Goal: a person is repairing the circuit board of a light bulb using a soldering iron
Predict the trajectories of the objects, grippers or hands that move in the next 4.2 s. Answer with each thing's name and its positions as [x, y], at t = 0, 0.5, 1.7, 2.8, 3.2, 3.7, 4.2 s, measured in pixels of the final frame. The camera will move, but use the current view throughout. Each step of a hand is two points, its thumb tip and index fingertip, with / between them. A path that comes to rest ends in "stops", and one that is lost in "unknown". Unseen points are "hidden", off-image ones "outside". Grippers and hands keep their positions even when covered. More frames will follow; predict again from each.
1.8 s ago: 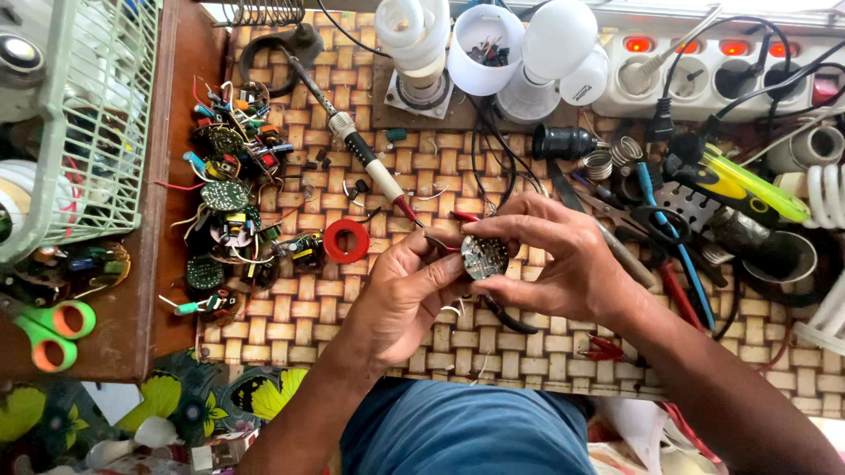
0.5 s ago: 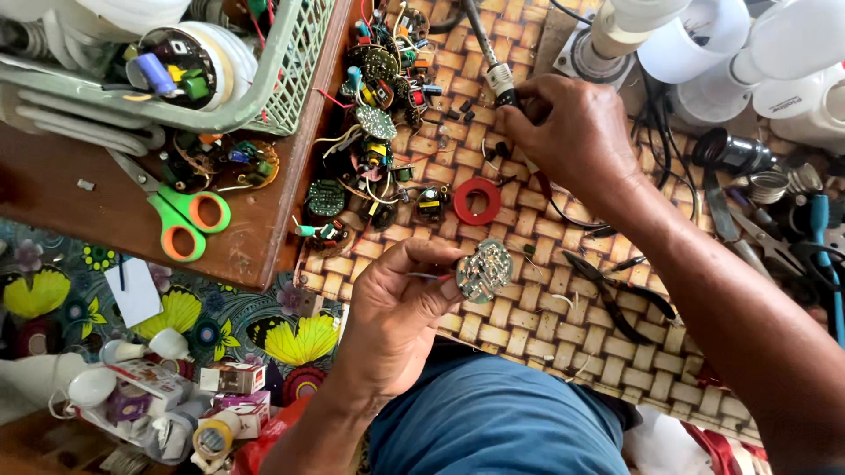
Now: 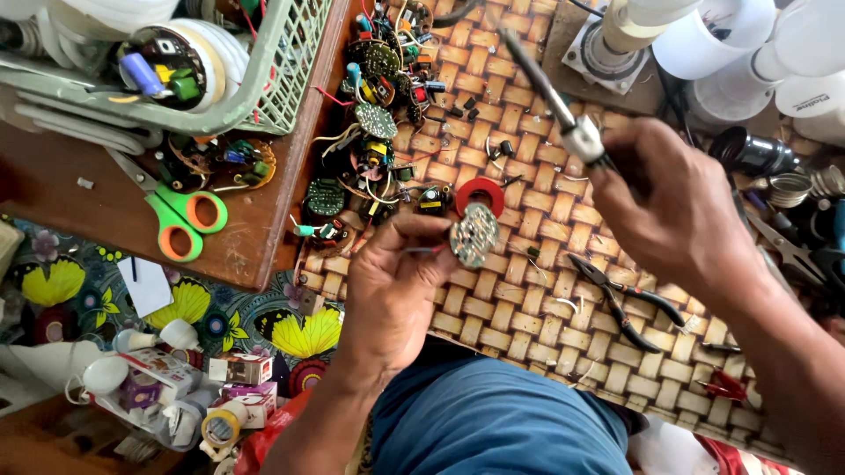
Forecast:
round green circuit board: [473, 235] [479, 208] [469, 223] [475, 226] [474, 229] [469, 226] [463, 218]
soldering iron: [585, 142] [619, 238] [585, 259] [587, 260] [585, 260] [581, 257] [577, 246]
left hand: [455, 259]/[442, 229] [460, 225]/[452, 201] [450, 238]/[450, 214] [456, 239]/[457, 214] [464, 247]/[456, 219] [453, 242]/[447, 216] [446, 241]/[438, 212]
right hand: [602, 175]/[600, 168] [605, 250]/[614, 205] [592, 266]/[596, 235] [590, 266]/[596, 238] [585, 265]/[593, 234] [582, 269]/[582, 231] [570, 263]/[582, 222]

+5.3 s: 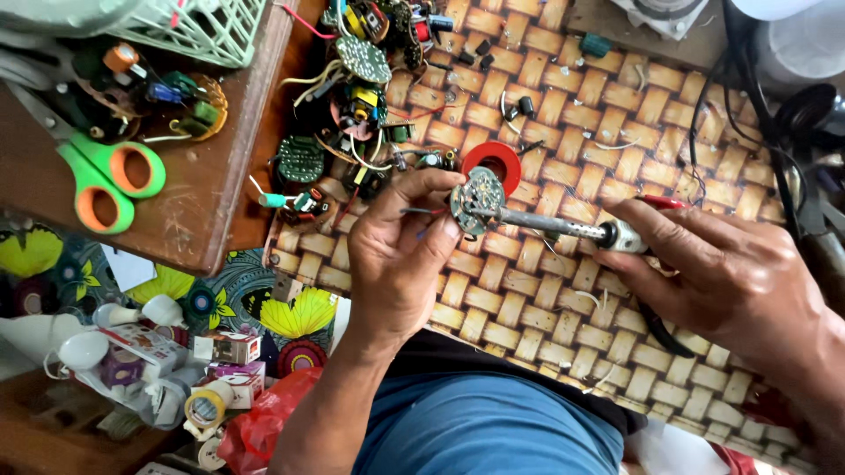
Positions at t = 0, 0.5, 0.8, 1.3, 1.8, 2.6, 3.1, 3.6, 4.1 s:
right hand: [605, 259]/[615, 199] [597, 263]/[613, 193] [596, 260]/[613, 195] [594, 260]/[617, 198] [619, 265]/[610, 208] [615, 269]/[608, 194] [623, 258]/[624, 212] [628, 265]/[613, 210] [611, 268]/[615, 206]

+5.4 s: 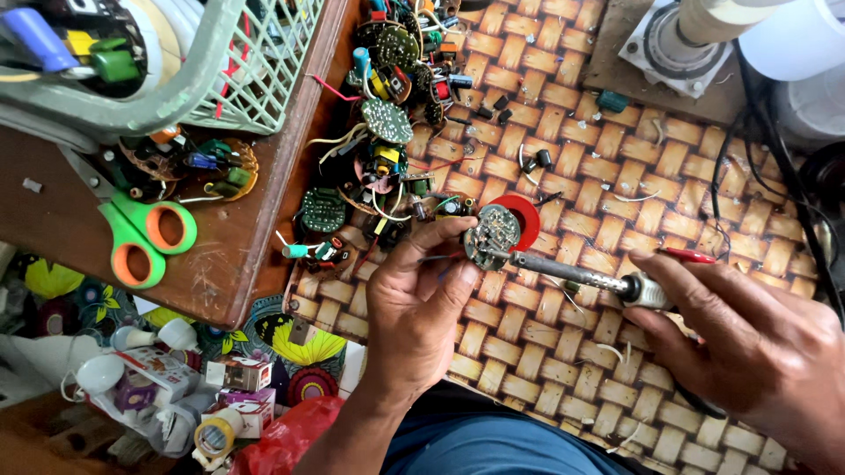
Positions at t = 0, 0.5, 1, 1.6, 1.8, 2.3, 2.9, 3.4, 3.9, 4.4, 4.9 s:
round green circuit board: [491, 236] [491, 238] [493, 248] [493, 251] [494, 253] [491, 255] [490, 245] [490, 249] [486, 252] [490, 235] [488, 236]
left hand: [476, 270]/[466, 225] [473, 266]/[468, 225] [466, 266]/[471, 226] [467, 267]/[469, 228] [469, 272]/[468, 232] [467, 273]/[466, 239] [471, 267]/[469, 229] [468, 263]/[468, 232] [458, 267]/[462, 244] [462, 260]/[451, 225] [457, 259]/[451, 222]
right hand: [630, 307]/[639, 256] [636, 304]/[646, 257] [647, 305]/[646, 260] [634, 306]/[635, 258] [636, 309]/[638, 263] [626, 309]/[640, 263] [632, 306]/[640, 260] [628, 312]/[639, 258] [616, 318]/[631, 259] [644, 296]/[645, 253] [643, 307]/[639, 264]

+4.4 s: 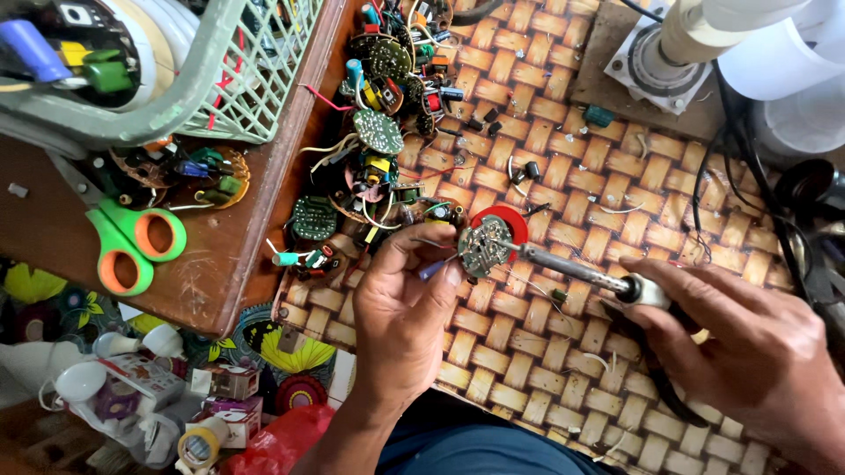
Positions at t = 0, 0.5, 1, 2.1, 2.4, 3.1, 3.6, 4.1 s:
round green circuit board: [485, 245] [482, 246] [472, 243] [480, 251] [480, 251] [471, 256] [542, 277] [505, 269]
soldering iron: [643, 292] [638, 302] [635, 308] [638, 307] [648, 300] [660, 285] [675, 290] [666, 307]
left hand: [456, 270]/[446, 235] [451, 269]/[446, 232] [447, 272]/[432, 252] [452, 275]/[437, 270] [457, 279]/[440, 278] [466, 289]/[447, 291] [521, 298]/[511, 254] [481, 292]/[474, 252]
right hand: [634, 306]/[634, 264] [632, 317]/[629, 275] [626, 322]/[625, 278] [631, 323]/[636, 285] [646, 313]/[643, 275] [646, 309]/[645, 261] [680, 307]/[666, 256] [653, 325]/[652, 269]

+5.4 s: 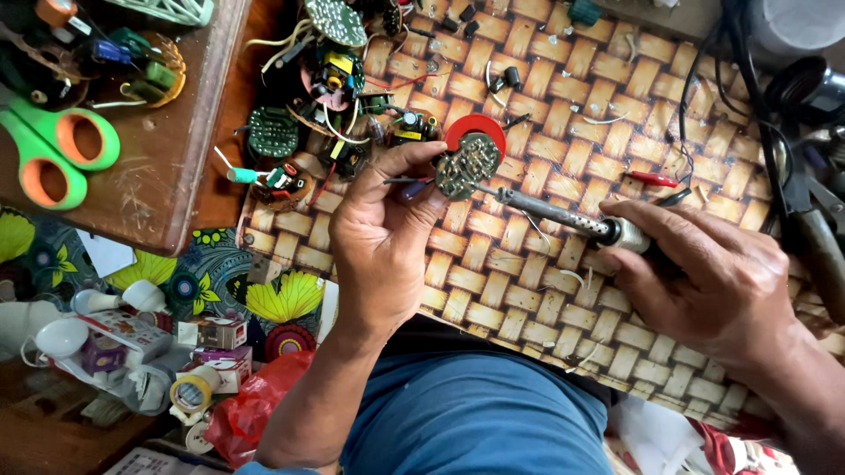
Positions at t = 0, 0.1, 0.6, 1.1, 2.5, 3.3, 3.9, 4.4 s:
soldering iron: [625, 235] [623, 235] [618, 235] [621, 239] [622, 238] [624, 240] [621, 240] [609, 242]
right hand: [602, 252]/[622, 207] [600, 253]/[612, 208] [594, 254]/[612, 209] [599, 263]/[610, 211] [605, 264]/[617, 206] [602, 262]/[616, 207] [600, 261]/[612, 205] [592, 263]/[601, 210]

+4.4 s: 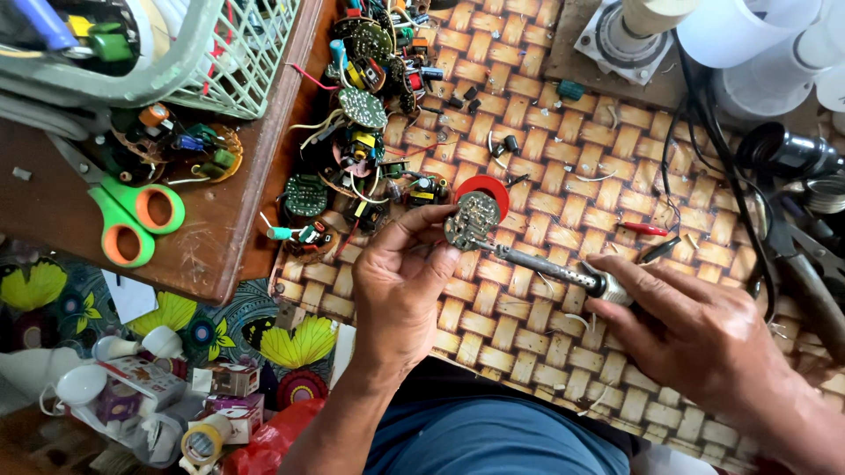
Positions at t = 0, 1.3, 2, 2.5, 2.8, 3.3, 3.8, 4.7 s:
round green circuit board: [471, 220] [445, 213] [445, 215] [443, 218] [451, 214] [450, 218] [454, 215] [450, 225]
soldering iron: [609, 288] [584, 296] [583, 297] [584, 302] [588, 299] stops
left hand: [459, 248]/[450, 210] [440, 246]/[424, 216] [438, 244]/[423, 219] [438, 250]/[417, 226] [448, 248]/[428, 217] [449, 245]/[428, 226] [454, 245]/[433, 217] [449, 255]/[424, 231]
right hand: [595, 307]/[598, 258] [575, 313]/[580, 265] [575, 315]/[577, 266] [571, 318]/[578, 267] [578, 316]/[581, 269] [580, 318]/[582, 270] stops

